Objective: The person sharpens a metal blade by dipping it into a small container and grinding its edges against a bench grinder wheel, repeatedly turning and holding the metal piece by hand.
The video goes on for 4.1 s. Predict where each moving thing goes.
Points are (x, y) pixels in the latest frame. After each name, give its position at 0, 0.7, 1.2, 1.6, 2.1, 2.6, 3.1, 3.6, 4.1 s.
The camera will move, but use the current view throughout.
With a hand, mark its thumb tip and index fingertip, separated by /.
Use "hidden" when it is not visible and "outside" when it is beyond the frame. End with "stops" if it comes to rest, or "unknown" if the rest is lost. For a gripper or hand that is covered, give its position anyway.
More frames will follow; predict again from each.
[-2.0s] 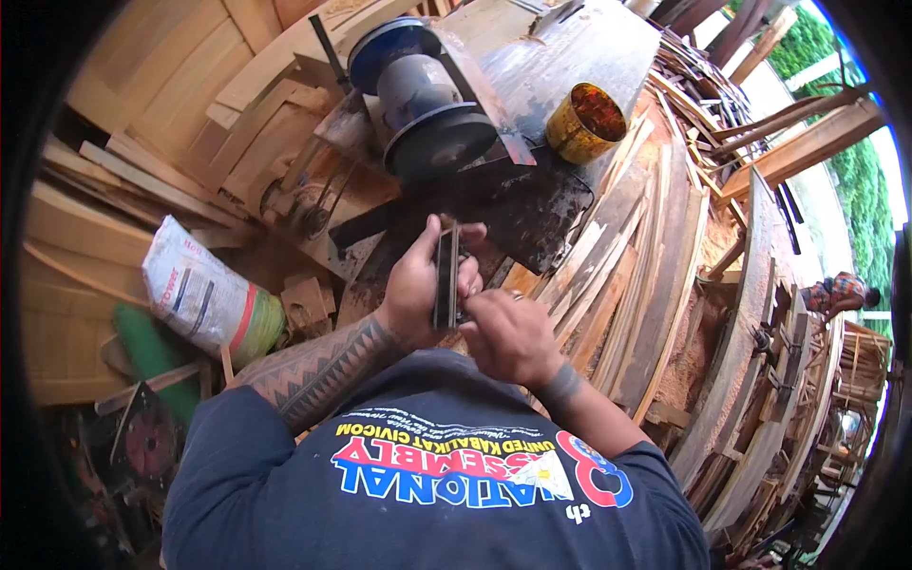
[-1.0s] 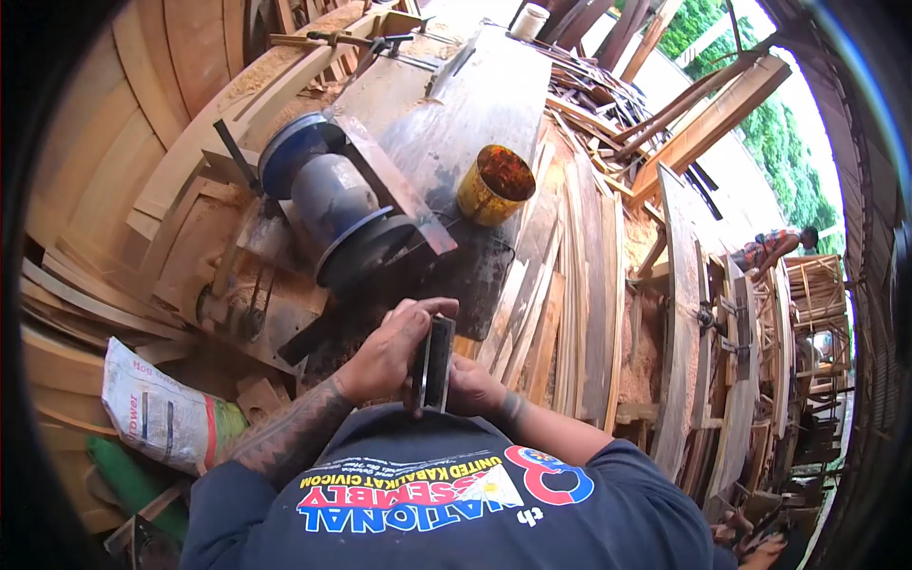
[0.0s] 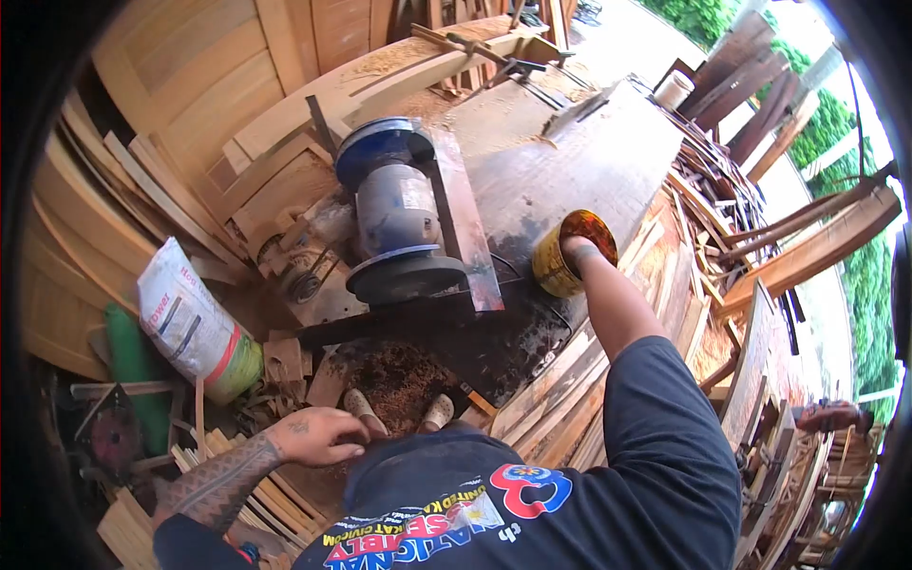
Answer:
metal planer blade in holder: (594, 245) (590, 238) (581, 265) (457, 325) (416, 322) (408, 293) (414, 287) (439, 279) (448, 279)
left hand: (362, 454)/(366, 439) (446, 413)/(448, 405) (472, 375)/(474, 369) (436, 354)/(423, 335) (392, 339)/(382, 336) (386, 310)/(377, 310) (394, 301)/(382, 301) (417, 295)/(405, 297) (427, 293)/(414, 294)
right hand: (572, 255)/(573, 246) (582, 244)/(599, 228) (583, 265)/(604, 258) (470, 329)/(491, 320) (442, 328)/(452, 322) (435, 301)/(447, 294) (441, 292)/(452, 284) (466, 286)/(474, 278) (474, 284)/(481, 277)

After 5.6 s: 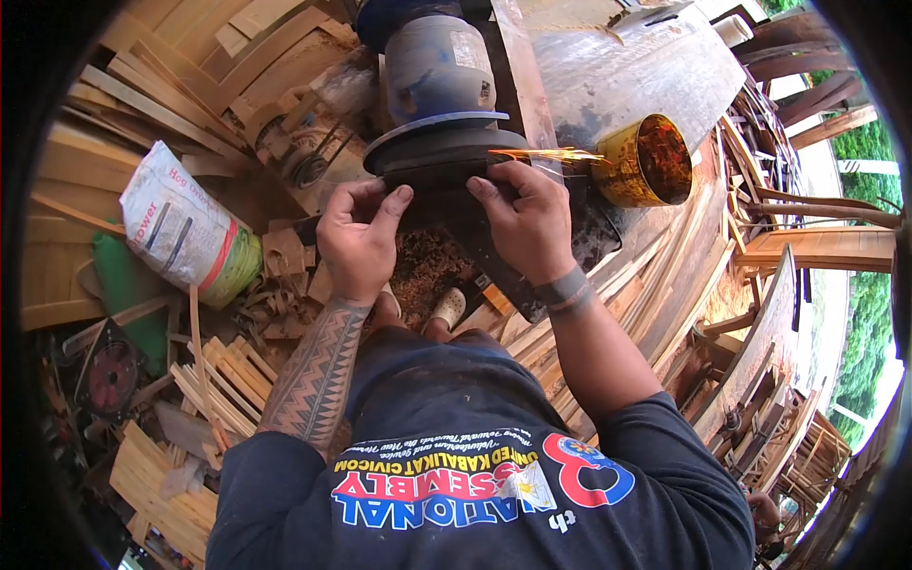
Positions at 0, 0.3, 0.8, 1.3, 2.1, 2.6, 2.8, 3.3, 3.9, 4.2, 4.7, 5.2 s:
metal planer blade in holder: (435, 174) (426, 176) (466, 165) (501, 164) (451, 165) (428, 171) (442, 229) (489, 311) (518, 324) (513, 322) (517, 328) (534, 339)
left hand: (401, 189)/(383, 188) (394, 189)/(376, 188) (438, 185)/(416, 184) (472, 180)/(448, 181) (420, 185)/(399, 185) (400, 194)/(380, 191) (402, 260)/(378, 242) (457, 375)/(473, 384) (465, 388)/(480, 397) (467, 391)/(485, 397) (493, 400)/(509, 415) (517, 402)/(516, 418)
right hand: (473, 183)/(490, 175) (465, 184)/(482, 176) (506, 177)/(520, 168) (535, 176)/(546, 168) (489, 180)/(503, 174) (469, 189)/(487, 179) (482, 248)/(495, 217) (504, 283)/(509, 247) (547, 292)/(554, 256) (538, 288)/(540, 247) (536, 292)/(527, 244) (564, 303)/(538, 257)

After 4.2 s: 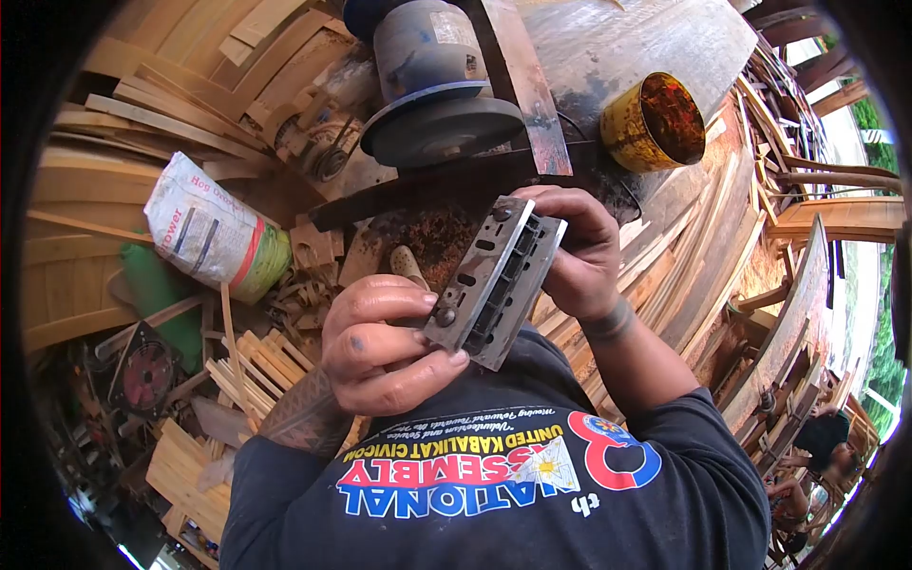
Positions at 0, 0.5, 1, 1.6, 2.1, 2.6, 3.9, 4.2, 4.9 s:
metal planer blade in holder: (497, 282) (501, 288) (516, 298) (507, 309) (508, 312) (510, 319) hidden hidden (686, 127)
left hand: (454, 355)/(464, 358) (481, 365)/(490, 378) (508, 368)/(502, 383) (506, 386)/(515, 374) (510, 389)/(513, 364) (512, 399)/(525, 364) (487, 362)/(483, 342) (483, 363)/(478, 343) (496, 322)/(489, 303)
right hand: (525, 248)/(524, 204) (522, 251)/(512, 204) (544, 257)/(516, 212) (495, 287)/(466, 248) (487, 274)/(459, 242) (482, 293)/(458, 266) (648, 111)/(650, 115) (639, 114)/(642, 119) (684, 124)/(698, 123)

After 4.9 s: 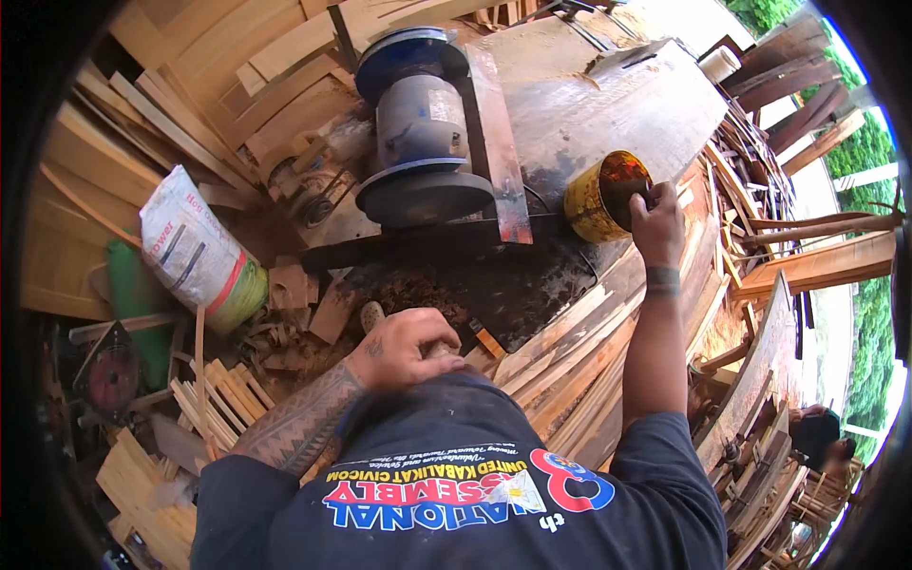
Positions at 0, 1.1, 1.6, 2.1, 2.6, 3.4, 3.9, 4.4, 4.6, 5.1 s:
metal planer blade in holder: (637, 199) (429, 213) (439, 204) (466, 201) (453, 202) (424, 205) (409, 208) (408, 206) (427, 204) (468, 200)
left hand: (457, 362)/(452, 346) (403, 229)/(389, 223) (415, 217)/(398, 218) (443, 214)/(425, 214) (429, 215)/(413, 217) (400, 220)/(384, 221) (383, 222)/(370, 222) (383, 222)/(371, 220) (402, 218)/(385, 217) (444, 213)/(427, 214)
right hand: (635, 197)/(649, 195) (458, 220)/(475, 213) (467, 209)/(483, 202) (494, 206)/(507, 200) (480, 207)/(492, 200) (451, 212)/(468, 204) (436, 215)/(453, 207) (436, 214)/(452, 206) (455, 211)/(470, 203) (496, 205)/(508, 200)

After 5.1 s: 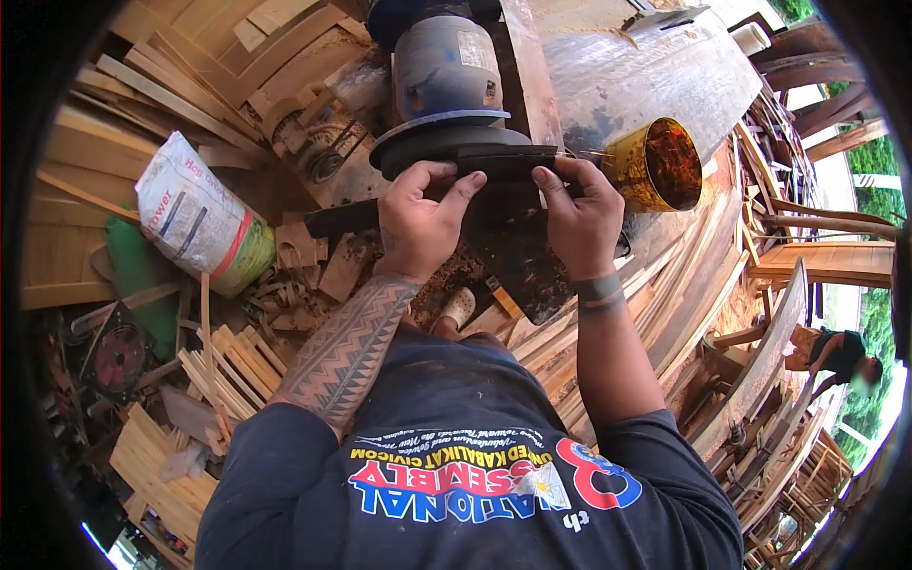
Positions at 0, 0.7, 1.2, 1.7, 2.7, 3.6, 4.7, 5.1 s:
metal planer blade in holder: (506, 161) (487, 161) (455, 166) (431, 167) (413, 172) (461, 163) (513, 160) (527, 161)
left hand: (478, 176)/(456, 176) (457, 178)/(435, 176) (426, 180)/(407, 181) (402, 184)/(385, 185) (384, 188)/(368, 188) (433, 180)/(412, 182) (486, 177)/(462, 175) (500, 176)/(475, 173)
right hand: (539, 169)/(552, 164) (519, 170)/(535, 162) (489, 174)/(508, 164) (465, 177)/(487, 167) (446, 181)/(468, 170) (497, 173)/(516, 163) (547, 172)/(557, 167) (558, 170)/(569, 166)

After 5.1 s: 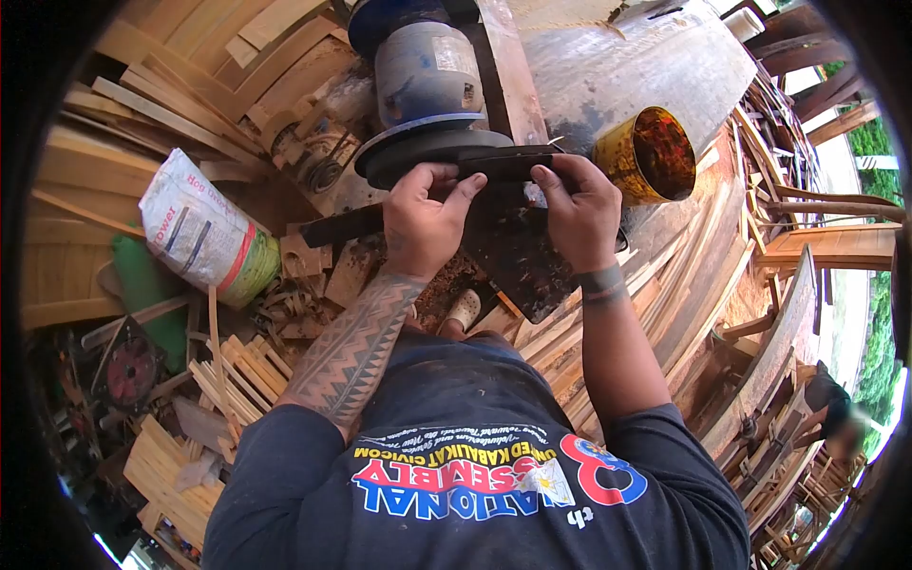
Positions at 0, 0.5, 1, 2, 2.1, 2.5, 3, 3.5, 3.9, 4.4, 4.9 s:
metal planer blade in holder: (506, 161) (514, 161) (474, 165) (441, 267) (456, 296) (479, 338) (492, 355) (488, 360) (483, 379) (459, 256) (446, 206)
left hand: (479, 178)/(455, 177) (489, 177)/(464, 175) (446, 182)/(426, 183) (419, 312)/(388, 300) (432, 356)/(418, 351) (461, 397)/(460, 416) (479, 413)/(497, 411) (482, 424)/(500, 409) (489, 440)/(506, 422) (433, 293)/(401, 266) (416, 228)/(405, 222)
right hand: (538, 168)/(550, 163) (547, 167)/(558, 159) (509, 173)/(522, 163) (481, 264)/(491, 235) (487, 280)/(489, 244) (506, 306)/(501, 269) (517, 326)/(503, 285) (507, 330)/(495, 291) (497, 348)/(482, 310) (501, 254)/(505, 241) (482, 211)/(500, 200)

